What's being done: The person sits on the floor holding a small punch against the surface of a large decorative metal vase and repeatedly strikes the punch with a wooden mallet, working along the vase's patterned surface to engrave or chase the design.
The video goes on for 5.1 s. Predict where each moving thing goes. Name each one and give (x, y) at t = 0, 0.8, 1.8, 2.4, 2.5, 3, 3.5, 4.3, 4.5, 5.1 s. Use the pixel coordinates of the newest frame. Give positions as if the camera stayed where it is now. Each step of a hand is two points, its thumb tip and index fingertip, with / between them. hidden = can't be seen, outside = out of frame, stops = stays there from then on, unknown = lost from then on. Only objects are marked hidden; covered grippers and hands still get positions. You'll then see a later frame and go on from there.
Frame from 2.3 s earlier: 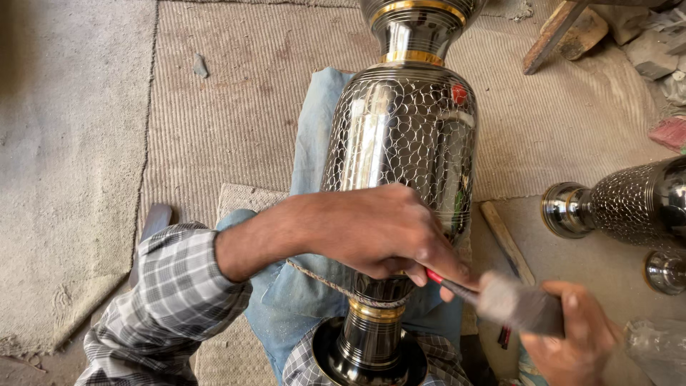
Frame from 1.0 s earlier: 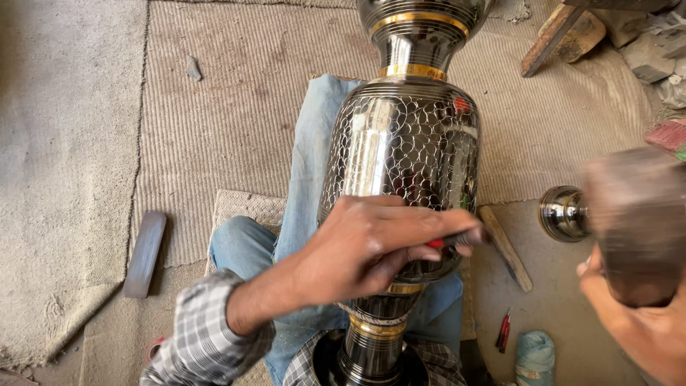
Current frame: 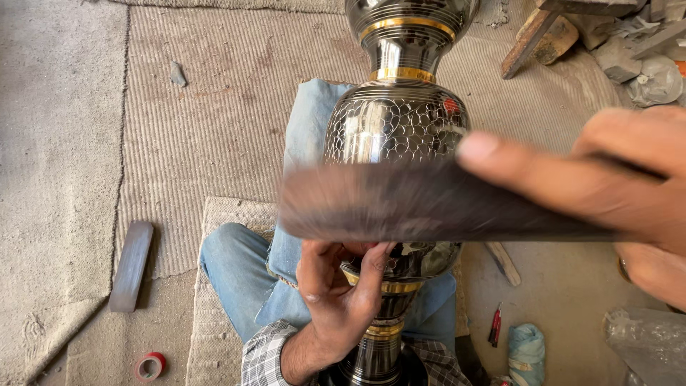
small metal punch with red band: (359, 246) (373, 230) (457, 258) (376, 218) (380, 228) (407, 232) (426, 234) (472, 297) (476, 290) (478, 295)
dark wooden mallet: (439, 204) (464, 191) (628, 265) (540, 225) (505, 210) (536, 183) (581, 199) (609, 349) (550, 298) (600, 356)
left hand: (384, 243)/(352, 223) (390, 235)/(362, 214) (423, 262)/(480, 241) (394, 236)/(373, 193) (397, 239)/(376, 206) (405, 245)/(407, 212) (408, 249)/(427, 215) (443, 301)/(506, 292) (449, 292)/(506, 289) (442, 289)/(509, 297)
right hand: (598, 209)/(489, 162) (583, 203)/(511, 127) (573, 283)/(583, 249) (569, 257)/(591, 224) (587, 249)/(579, 227) (587, 221)/(563, 174) (595, 260)/(589, 220) (546, 314)/(597, 309) (519, 310)/(576, 297) (532, 314)/(568, 313)

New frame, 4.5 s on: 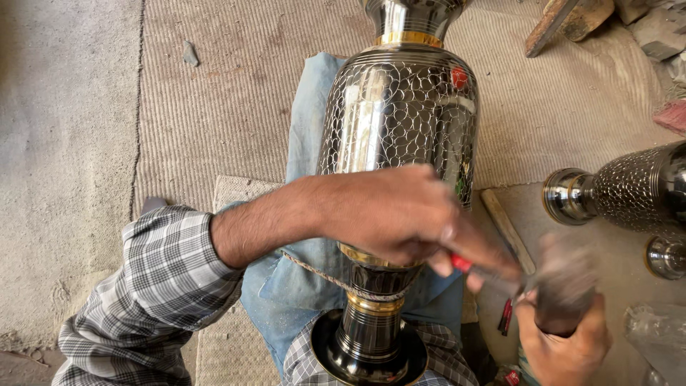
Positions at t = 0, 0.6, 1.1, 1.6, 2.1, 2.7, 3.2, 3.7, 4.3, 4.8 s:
small metal punch with red band: (480, 272) (483, 278) (457, 237) (465, 242) (392, 203) hidden hidden hidden (395, 191) (463, 219)
dark wooden mallet: (564, 287) (616, 349) (596, 278) (664, 295) (523, 168) (415, 198) (405, 192) (361, 211) (479, 291) (541, 263)
left hand: (453, 274)/(512, 272) (446, 271)/(515, 281) (416, 229)/(480, 216) (421, 234)/(487, 221) (397, 218)/(392, 172) (362, 229)/(341, 218) (367, 236)/(322, 213) (333, 237)/(280, 213) (398, 213)/(408, 173) (440, 239)/(496, 202)
right hand: (530, 298)/(592, 286) (544, 304)/(583, 304) (551, 283)/(614, 269) (592, 281)/(618, 264) (607, 208)/(585, 175) (580, 181)/(453, 144) (569, 198)/(404, 170) (536, 206)/(420, 173) (405, 282)/(448, 244) (476, 295)/(520, 272)

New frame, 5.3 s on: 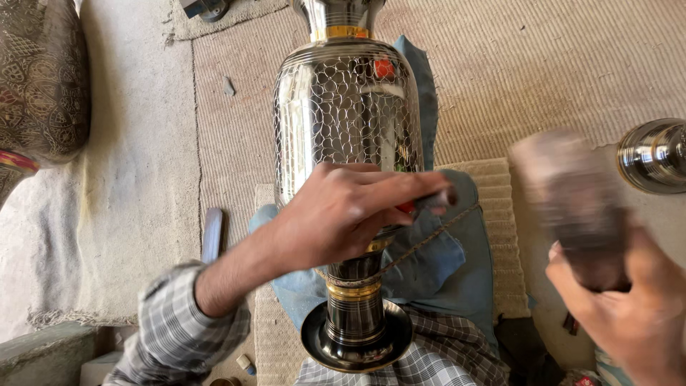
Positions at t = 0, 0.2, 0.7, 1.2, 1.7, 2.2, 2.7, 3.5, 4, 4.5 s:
small metal punch with red band: (427, 202) (378, 195) (407, 201) (436, 207) (443, 215) (392, 198) hidden hidden (375, 207) (446, 235)
dark wooden mallet: (573, 209) (522, 179) (475, 197) (585, 213) (521, 217) (547, 164) (396, 226) (444, 171) (477, 190) (577, 243)
left hand: (409, 210)/(440, 179) (378, 204)/(380, 175) (362, 212)/(332, 194) (415, 228)/(458, 190) (414, 230)/(466, 196) (380, 203)/(392, 176) (352, 227)/(323, 216) (353, 222)/(336, 221) (387, 208)/(387, 187) (412, 241)/(456, 218)
right hand: (553, 253)/(582, 215) (571, 234)/(564, 172) (581, 202)/(515, 175) (542, 255)/(584, 220) (528, 256)/(562, 215) (550, 233)/(587, 158) (560, 242)/(456, 191) (574, 198)/(509, 138) (548, 217)/(519, 136) (505, 267)/(522, 259)

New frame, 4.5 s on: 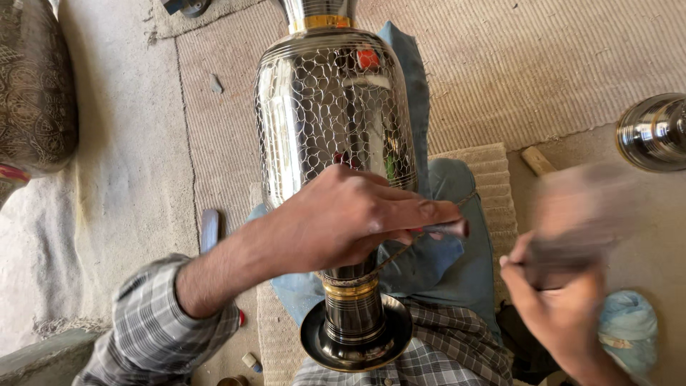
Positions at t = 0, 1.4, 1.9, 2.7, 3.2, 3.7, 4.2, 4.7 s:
small metal punch with red band: (442, 228) (437, 210) (382, 172) (333, 203) (308, 219) (342, 186) (396, 182) (435, 210)
dark wooden mallet: (577, 227) (528, 219) (491, 152) (419, 199) (420, 166) (449, 141) (505, 174) (606, 200)
left hand: (408, 236)/(452, 211) (416, 226)/(466, 201) (363, 190)/(384, 146) (342, 222)/(300, 208) (343, 220)/(298, 214) (358, 201)/(334, 174) (380, 201)/(397, 159) (408, 232)/(450, 196)
right hand: (504, 255)/(522, 246) (509, 258)/(543, 220) (547, 189)/(537, 131) (577, 171)/(463, 140) (562, 151)/(451, 109) (564, 159)/(484, 98) (576, 220)/(550, 138) (516, 247)/(547, 222)

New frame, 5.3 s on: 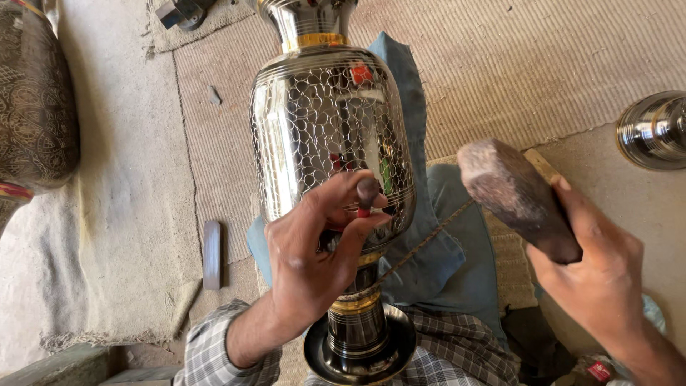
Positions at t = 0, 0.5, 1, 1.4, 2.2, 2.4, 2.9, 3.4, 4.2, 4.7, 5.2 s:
small metal punch with red band: (366, 197) (371, 207) (403, 207) (426, 211) (448, 227) (450, 245) (445, 249) (422, 226) (440, 269) (448, 264) (447, 263)
dark wooden mallet: (520, 200) (485, 178) (666, 207) (542, 212) (514, 261) (538, 269) (547, 280) (557, 256) (509, 285) (525, 278) (601, 336)
left hand: (374, 213)/(361, 174) (379, 217)/(367, 184) (379, 217)/(406, 183) (405, 230)/(436, 190) (429, 245)/(486, 229) (424, 257)/(486, 243) (423, 260)/(487, 253) (409, 246)/(446, 208) (415, 269)/(473, 269) (421, 265)/(477, 270) (413, 265)/(470, 264)
right hand: (531, 232)/(563, 177) (556, 208)/(542, 146) (601, 218)/(621, 211) (541, 256)/(573, 192) (478, 293)/(512, 263) (481, 290)/(525, 266) (497, 284)/(530, 272) (505, 276)/(544, 266) (487, 286)/(519, 276) (492, 283)/(523, 270) (517, 291)/(591, 291)

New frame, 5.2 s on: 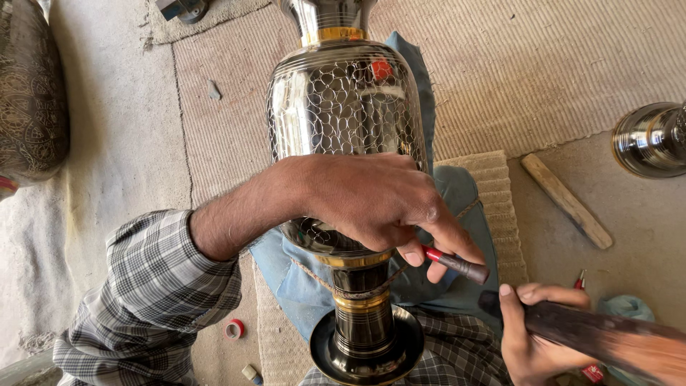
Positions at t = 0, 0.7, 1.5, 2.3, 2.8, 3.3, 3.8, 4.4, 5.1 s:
small metal punch with red band: (456, 264) (443, 215) (392, 203) (279, 212) hidden hidden hidden (373, 309) (405, 317)
dark wooden mallet: (600, 337) (529, 220) (506, 170) (507, 156) (506, 207) (506, 236) (506, 255) (491, 290) (574, 301)
large engraved metal vase with gold bands: (345, 142) (345, 142) (345, 142) (345, 142) (368, 140) (367, 143) (355, 151) (363, 150) (363, 150)
left hand: (422, 265)/(478, 264) (427, 231)/(466, 194) (379, 212)/(389, 177) (316, 221)/(277, 199) (442, 356)/(468, 341) (432, 342)/(453, 321) (390, 318)/(393, 306) (375, 306)/(375, 292) (398, 304)/(401, 297)
right hand: (518, 293)/(591, 293) (539, 251)/(577, 239) (587, 217)/(559, 141) (555, 198)/(567, 132) (493, 273)/(513, 248) (504, 268)/(518, 245) (488, 261)/(498, 240) (447, 279)/(462, 246) (478, 274)/(503, 251)

